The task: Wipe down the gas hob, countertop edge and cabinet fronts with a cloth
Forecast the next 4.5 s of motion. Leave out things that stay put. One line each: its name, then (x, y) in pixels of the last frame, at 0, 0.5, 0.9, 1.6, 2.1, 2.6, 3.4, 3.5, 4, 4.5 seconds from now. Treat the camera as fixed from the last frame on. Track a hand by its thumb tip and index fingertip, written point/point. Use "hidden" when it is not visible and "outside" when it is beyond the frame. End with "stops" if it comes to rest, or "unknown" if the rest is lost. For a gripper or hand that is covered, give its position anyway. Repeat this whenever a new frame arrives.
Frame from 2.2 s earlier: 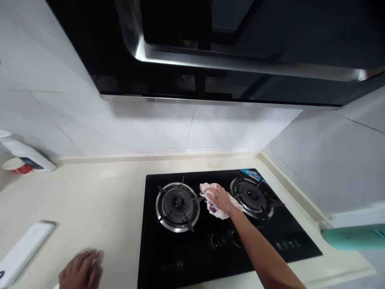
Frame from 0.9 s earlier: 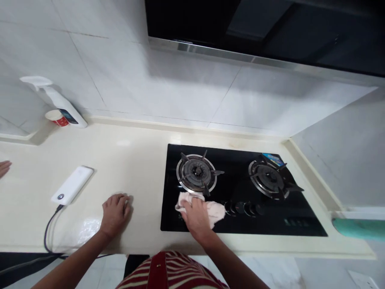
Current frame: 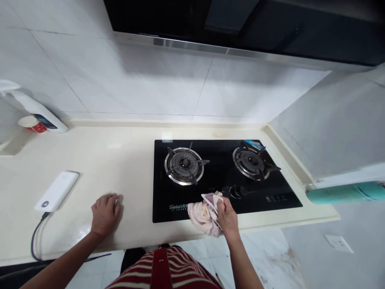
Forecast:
pink cloth with purple patch: (206, 214) (202, 203) (206, 187) (214, 167) (220, 156) (204, 155) (194, 145) (188, 145) (164, 146) (182, 143)
right hand: (220, 200)/(217, 198) (210, 197)/(214, 187) (200, 186)/(202, 177) (210, 165)/(212, 157) (216, 149)/(227, 145) (199, 151)/(203, 142) (191, 147)/(190, 138) (186, 149)/(183, 138) (160, 151)/(159, 139) (181, 146)/(177, 135)

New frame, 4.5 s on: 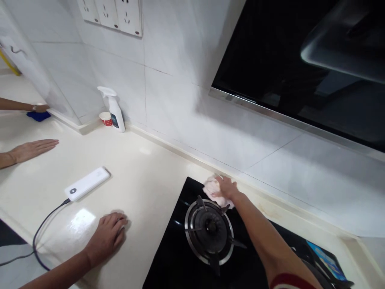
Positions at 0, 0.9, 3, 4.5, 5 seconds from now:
pink cloth with purple patch: (216, 191) (192, 182) hidden (187, 187) (175, 197)
right hand: (213, 195)/(214, 179) (185, 185)/(194, 173) (147, 266)/(166, 240) unknown

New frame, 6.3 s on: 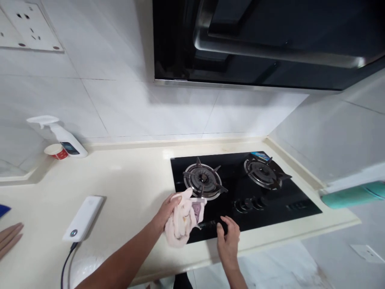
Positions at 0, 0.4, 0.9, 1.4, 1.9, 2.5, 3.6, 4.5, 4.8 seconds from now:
pink cloth with purple patch: (183, 217) (170, 223) (177, 227) (207, 216) (240, 187) (232, 179) (204, 219) (214, 232) (153, 254)
left hand: (181, 202)/(183, 200) (153, 218)/(153, 221) (151, 224)/(150, 230) (157, 225)/(158, 227) (158, 226)/(159, 217) (158, 225)/(158, 217) (159, 224)/(159, 217) (133, 249)/(136, 242) (133, 254)/(135, 247)
right hand: (221, 225)/(221, 219) (157, 227)/(166, 209) (190, 226)/(187, 217) (198, 216)/(202, 208) (245, 180)/(246, 176) (226, 177)/(230, 174) (196, 229)/(200, 222) (207, 239)/(212, 234) (146, 267)/(146, 258)

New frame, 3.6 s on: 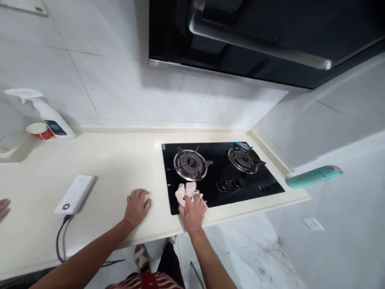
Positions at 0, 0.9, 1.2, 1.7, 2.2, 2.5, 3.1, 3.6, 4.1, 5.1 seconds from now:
pink cloth with purple patch: (189, 196) (196, 206) (142, 224) (159, 204) (149, 215) (152, 192) (141, 145) (116, 173) (134, 213) (116, 228)
left hand: (148, 201)/(148, 194) (124, 219)/(127, 214) (124, 223)/(126, 218) (108, 224)/(110, 219) (117, 214)/(119, 208) (114, 213)/(117, 209) (119, 215)/(118, 208) (117, 217)/(110, 205) (112, 230)/(108, 217) (101, 243)/(103, 229)
right hand: (181, 205)/(185, 198) (190, 212)/(195, 209) (135, 234)/(135, 228) (177, 190)/(179, 182) (141, 229)/(150, 211) (146, 196)/(156, 186) (137, 148)/(143, 141) (110, 180)/(110, 170) (143, 214)/(139, 204) (105, 249)/(103, 233)

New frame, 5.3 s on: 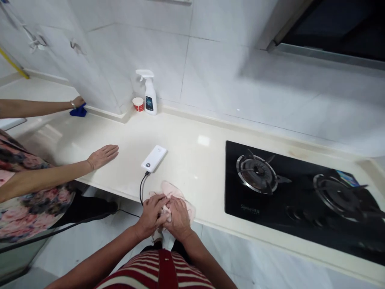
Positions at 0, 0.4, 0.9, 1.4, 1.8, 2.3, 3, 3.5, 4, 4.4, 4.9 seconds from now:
pink cloth with purple patch: (175, 204) (200, 216) (209, 206) (209, 177) (191, 155) (189, 152) (150, 195) (194, 196) (162, 203) (173, 206) (266, 246)
white power bank: (154, 158) (154, 158) (154, 158) (154, 158) (154, 158) (151, 163) (127, 168) (147, 166) stops
left hand: (167, 214)/(169, 201) (181, 211)/(185, 194) (179, 214)/(184, 207) (175, 208)/(179, 205) (152, 181)/(148, 171) (153, 172)/(146, 157) (130, 176)/(118, 161) (147, 173)/(140, 157) (144, 188)/(143, 177) (156, 198)/(159, 190) (164, 198)/(168, 193)
right hand: (163, 218)/(164, 208) (209, 210)/(205, 204) (209, 211)/(218, 202) (208, 174)/(215, 165) (188, 150)/(190, 144) (181, 148)/(186, 141) (140, 196)/(136, 184) (190, 191)/(193, 182) (151, 210)/(150, 195) (171, 217)/(164, 211) (269, 254)/(271, 243)

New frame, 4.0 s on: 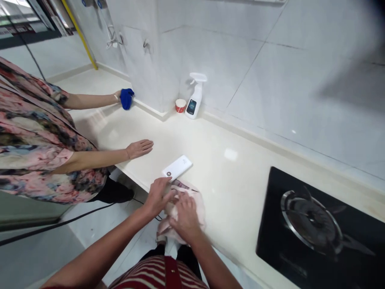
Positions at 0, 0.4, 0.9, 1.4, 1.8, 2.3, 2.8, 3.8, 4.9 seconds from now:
pink cloth with purple patch: (183, 210) (196, 219) outside (248, 253) (212, 213) (234, 216) (238, 204) (207, 166) (223, 193)
left hand: (172, 190)/(173, 178) (181, 205)/(185, 198) (189, 207)/(193, 204) (189, 203)/(192, 200) (197, 214)/(203, 207) (214, 218)/(221, 211) (240, 224)/(246, 209) (212, 179)/(206, 171) (203, 195)/(206, 186)
right hand: (172, 214)/(173, 198) (189, 228)/(183, 219) outside unknown

